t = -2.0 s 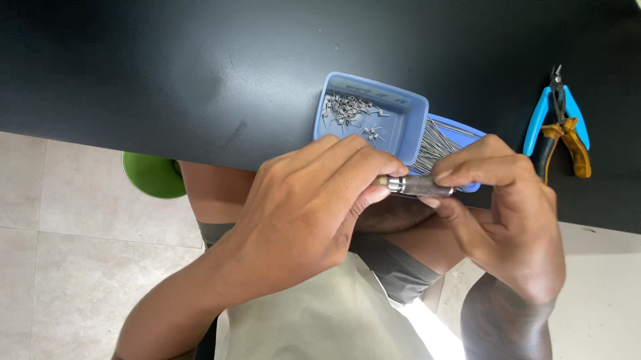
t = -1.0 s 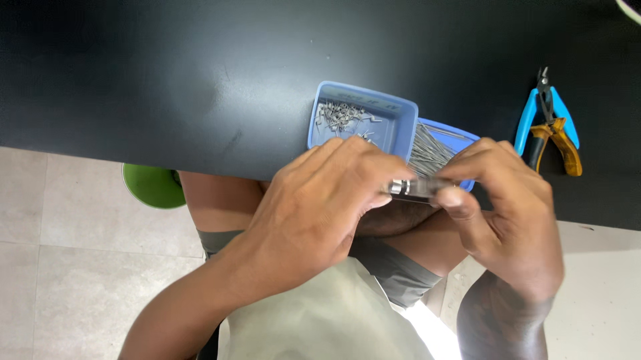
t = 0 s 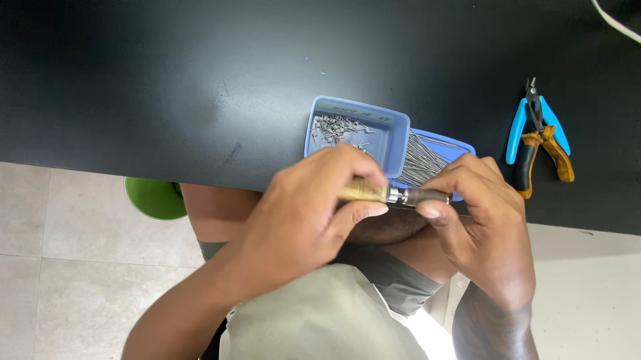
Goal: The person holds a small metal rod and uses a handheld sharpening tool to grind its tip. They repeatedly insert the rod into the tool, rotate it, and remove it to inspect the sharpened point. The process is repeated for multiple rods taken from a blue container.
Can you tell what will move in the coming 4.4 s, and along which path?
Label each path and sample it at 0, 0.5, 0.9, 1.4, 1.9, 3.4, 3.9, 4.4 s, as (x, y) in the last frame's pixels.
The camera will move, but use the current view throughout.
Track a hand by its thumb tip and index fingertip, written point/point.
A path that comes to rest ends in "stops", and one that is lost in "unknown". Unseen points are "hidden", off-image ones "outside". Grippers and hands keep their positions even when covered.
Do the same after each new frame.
yellow-handled mandrel tool: (369, 192) (284, 137) (344, 217) (364, 242) (361, 259) (363, 212) (383, 207) (375, 204)
dark cylindrical twisting tool: (425, 198) (449, 195) (468, 192) (493, 189) hidden (421, 214) (422, 206) (426, 202)
thin metal rod: hidden hidden hidden hidden (414, 247) (380, 174) (396, 206) (399, 202)
left hand: (376, 196)/(375, 184) (326, 124)/(287, 131) (361, 200)/(341, 194) (380, 252)/(395, 246) (384, 273)/(390, 266) (375, 222)/(389, 201) (368, 196)/(386, 199) (367, 198)/(388, 195)
right hand: (420, 206)/(420, 198) (468, 160)/(463, 146) (438, 171)/(449, 167) (451, 215)/(452, 221) (412, 252)/(417, 260) (423, 218)/(443, 209) (424, 223)/(440, 194) (432, 213)/(445, 194)

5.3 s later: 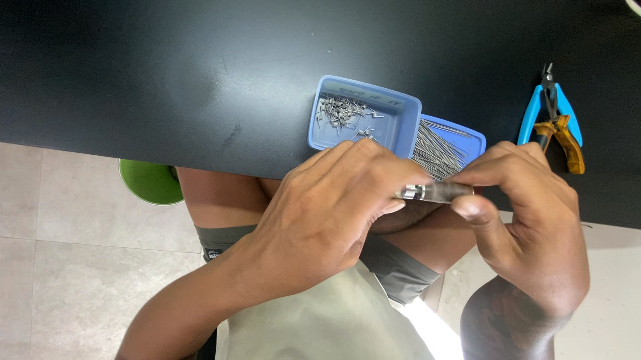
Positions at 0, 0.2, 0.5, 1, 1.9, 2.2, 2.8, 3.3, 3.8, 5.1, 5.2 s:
yellow-handled mandrel tool: (404, 192) (405, 191) (392, 191) (335, 153) (370, 226) (359, 233) (366, 243) (367, 221) (368, 196) (399, 190) (396, 189)
dark cylindrical twisting tool: (448, 192) (445, 191) (450, 192) (488, 165) (528, 155) hidden hidden hidden (463, 196) (441, 191) (446, 190)
thin metal rod: (424, 192) (414, 200) (423, 192) hidden hidden hidden hidden hidden hidden hidden hidden
thin metal rod: hidden hidden hidden hidden hidden (423, 248) (426, 232) (438, 209) (397, 139) (420, 221) (420, 190)
left hand: (377, 179)/(417, 183) (378, 179)/(421, 178) (393, 188)/(401, 186) (360, 122)/(324, 133) (381, 240)/(396, 229) (393, 242)/(398, 243) (395, 258)/(398, 253) (403, 253)/(422, 257) (381, 200)/(399, 193) (383, 185)/(416, 180) (392, 186)/(409, 180)
right hand: (458, 201)/(459, 185) (458, 212)/(452, 183) (437, 205)/(446, 189) (473, 182)/(498, 167) (474, 171)/(478, 176) (447, 230)/(442, 231) (419, 238)/(426, 244) (452, 236)/(431, 189) (447, 212)/(477, 181) (460, 201)/(463, 195) (448, 202)/(467, 184)

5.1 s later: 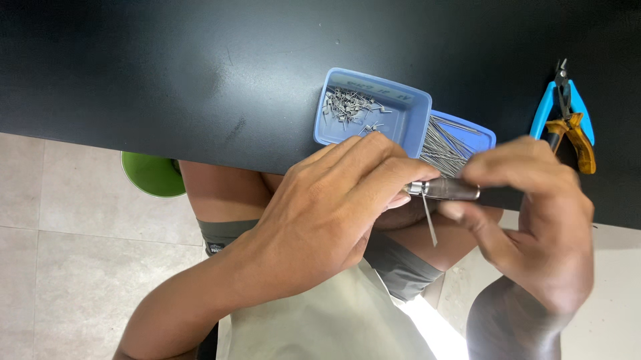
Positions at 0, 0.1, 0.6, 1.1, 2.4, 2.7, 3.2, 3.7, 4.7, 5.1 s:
yellow-handled mandrel tool: (410, 188) (406, 187) (404, 186) (418, 186) (279, 115) (350, 174) (380, 225) (369, 240) (420, 286) (367, 193)
dark cylindrical twisting tool: (452, 189) (456, 189) (457, 187) (458, 188) hidden hidden (538, 156) hidden hidden (517, 173)
thin metal rod: (430, 220) (430, 188) (431, 187) (435, 187) hidden hidden hidden hidden hidden hidden
thin metal rod: hidden hidden hidden hidden hidden hidden hidden (438, 238) (442, 243) (411, 153)
left hand: (392, 182)/(428, 178) (402, 184)/(421, 178) (404, 183)/(422, 182) (396, 178)/(429, 177) (334, 88)/(285, 93) (366, 149)/(332, 145) (393, 243)/(405, 228) (403, 253)/(403, 253) (409, 279)/(430, 279) (394, 200)/(413, 197)
right hand: (472, 200)/(474, 194) (458, 200)/(479, 182) (462, 200)/(479, 181) (475, 196)/(470, 182) (472, 151)/(467, 147) (456, 155)/(467, 154) (478, 173)/(482, 173) (447, 234)/(456, 238) (436, 239)/(450, 250) (484, 182)/(524, 150)

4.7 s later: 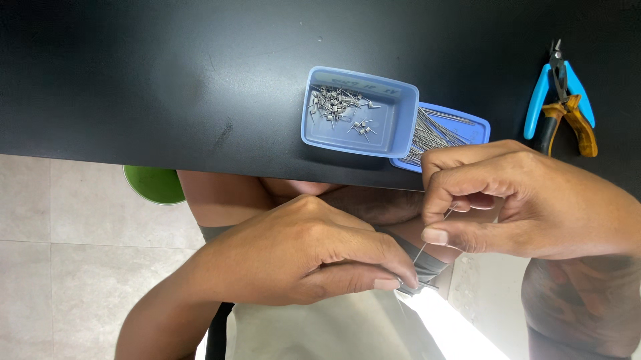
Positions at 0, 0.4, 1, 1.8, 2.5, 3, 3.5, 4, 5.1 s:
yellow-handled mandrel tool: (405, 287) (346, 196) (363, 196) (390, 192) (362, 179) (353, 177) (355, 177) (367, 175) (355, 220)
dark cylindrical twisting tool: hidden (502, 165) (434, 196) (439, 190) (440, 185) (434, 183) (438, 183) (433, 188) hidden
thin metal rod: (428, 241) (388, 152) (385, 151) (410, 192) (407, 212) (404, 203) (405, 194) (415, 185) hidden
left hand: (392, 281)/(416, 279) (372, 202)/(394, 197) (374, 206)/(395, 186) (373, 187)/(394, 189) (373, 179)/(415, 174) (365, 179)/(412, 170) (367, 177)/(412, 169) (387, 191)/(367, 163) (363, 211)/(361, 205)
right hand: (424, 237)/(439, 247) (469, 176)/(507, 141) (427, 225)/(472, 191) (436, 210)/(462, 174) (460, 194)/(450, 186) (449, 203)/(453, 174) (446, 209)/(445, 167) (441, 194)/(432, 207) (461, 148)/(466, 145)

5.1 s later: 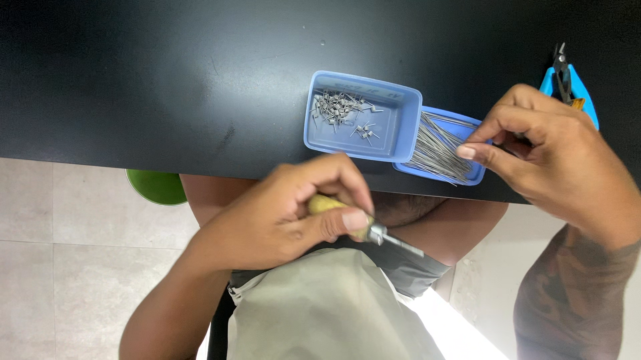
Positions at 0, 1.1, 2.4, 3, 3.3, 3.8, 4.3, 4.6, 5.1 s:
yellow-handled mandrel tool: (357, 225) (370, 265) (361, 200) (390, 201) (385, 197) (397, 197) (361, 186) (386, 187) (356, 182)
dark cylindrical twisting tool: hidden (473, 193) (428, 198) (433, 196) (442, 194) (444, 193) (441, 192) (440, 182) (441, 187)
thin metal rod: hidden (424, 266) (387, 171) (428, 185) (414, 194) (417, 194) (404, 205) (414, 196) (410, 200)
left hand: (365, 217)/(363, 210) (392, 292)/(412, 279) (377, 211)/(392, 187) (384, 195)/(393, 193) (384, 194)/(397, 180) (381, 188)/(409, 186) (383, 187)/(413, 181) (374, 182)/(406, 172) (372, 181)/(409, 175)
right hand: (463, 152)/(468, 148) (447, 254)/(430, 247) (431, 222)/(460, 194) (446, 211)/(439, 198) (443, 209)/(454, 183) (451, 205)/(453, 187) (459, 199)/(453, 196) (450, 197)/(470, 173) (418, 204)/(445, 168)

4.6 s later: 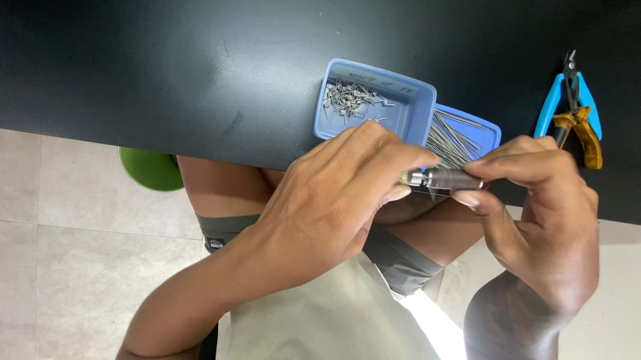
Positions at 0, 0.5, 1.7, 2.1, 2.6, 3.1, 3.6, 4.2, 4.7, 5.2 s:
yellow-handled mandrel tool: (407, 178) (375, 172) (357, 185) (380, 230) (362, 235) (362, 240) (409, 277) (372, 194) (383, 198) (411, 195)
dark cylindrical twisting tool: (455, 179) (456, 184) hidden hidden hidden hidden hidden (471, 205) (444, 201) (454, 195)
thin metal rod: hidden hidden hidden (462, 136) (448, 241) (433, 236) (442, 229) (404, 135) (405, 157) (454, 183)
left hand: (395, 172)/(429, 164) (392, 173)/(432, 168) (378, 160)/(345, 157) (393, 246)/(404, 233) (401, 247)/(407, 250) (399, 255)/(400, 254) (400, 271)/(419, 271) (385, 198)/(406, 194) (398, 209)/(416, 187) (412, 190)/(423, 188)
right hand: (464, 194)/(486, 171) (432, 200)/(462, 165) (461, 155)/(472, 152) (482, 157)/(484, 154) (464, 234)/(455, 232) (429, 239)/(436, 245) (428, 242)/(441, 251) (457, 222)/(473, 180) (440, 220)/(477, 202) (481, 206)/(462, 201)

